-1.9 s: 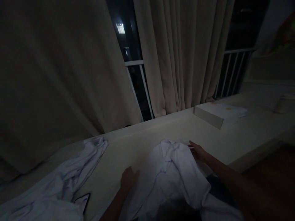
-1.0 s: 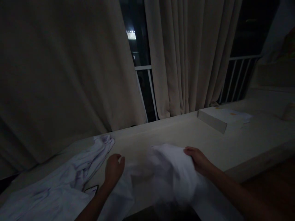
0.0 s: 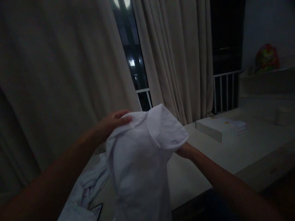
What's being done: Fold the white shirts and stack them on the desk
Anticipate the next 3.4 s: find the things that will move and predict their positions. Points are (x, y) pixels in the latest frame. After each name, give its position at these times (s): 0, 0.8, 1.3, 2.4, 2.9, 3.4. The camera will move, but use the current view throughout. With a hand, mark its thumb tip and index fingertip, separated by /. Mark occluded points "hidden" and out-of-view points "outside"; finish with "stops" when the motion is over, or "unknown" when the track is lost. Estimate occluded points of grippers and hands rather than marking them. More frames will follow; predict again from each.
white collared shirt: (141, 169) (172, 168) (156, 170) (124, 153) (155, 176) (162, 193)
left hand: (133, 121)/(132, 119) (117, 141)/(116, 137) (108, 129)/(109, 131) unknown

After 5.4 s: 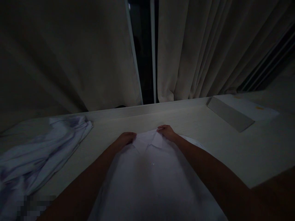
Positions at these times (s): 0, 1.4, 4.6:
white collared shirt: (154, 181) (156, 186) (156, 212)

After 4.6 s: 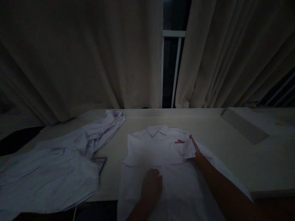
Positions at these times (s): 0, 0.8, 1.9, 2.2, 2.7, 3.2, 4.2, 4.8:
white collared shirt: (168, 178) (166, 175) (164, 172) (165, 171) (152, 170) (152, 169) (163, 164) (169, 161)
right hand: (186, 136)/(178, 143) (186, 143)/(184, 140) (193, 140)/(193, 137) (200, 144)/(200, 143) (140, 133)/(141, 130) unknown

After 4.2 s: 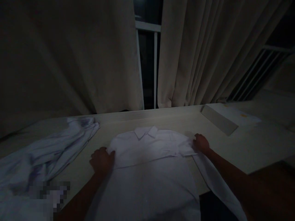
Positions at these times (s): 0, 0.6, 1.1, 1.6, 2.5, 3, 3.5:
white collared shirt: (147, 175) (155, 169) (151, 168) (147, 166) (152, 172) (151, 171) (149, 172)
left hand: (115, 150)/(109, 150) (150, 139)/(148, 133) (146, 137)/(143, 131) (134, 128)/(132, 128) (167, 149)/(167, 144) (174, 155)/(175, 146) (174, 153)/(168, 143)
right hand: (194, 140)/(194, 138) (161, 137)/(162, 131) (156, 132)/(157, 128) (149, 126)/(150, 126) (194, 146)/(200, 145) (233, 187)/(234, 188) (265, 149)/(257, 147)

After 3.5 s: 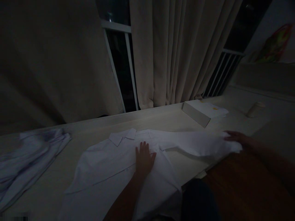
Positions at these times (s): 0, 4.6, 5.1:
white collared shirt: (129, 178) (123, 179) (124, 184)
left hand: (155, 154)/(149, 144) (89, 158)/(88, 152) (85, 175)/(78, 167)
right hand: (227, 136)/(222, 136) (148, 139)/(149, 133) (162, 145)/(164, 142)

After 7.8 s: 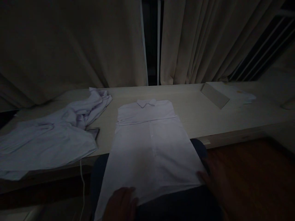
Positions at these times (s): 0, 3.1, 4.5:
white collared shirt: (150, 150) (150, 148) (144, 123)
right hand: (197, 175)/(198, 164) (232, 161)/(224, 158) (167, 99)/(169, 97)

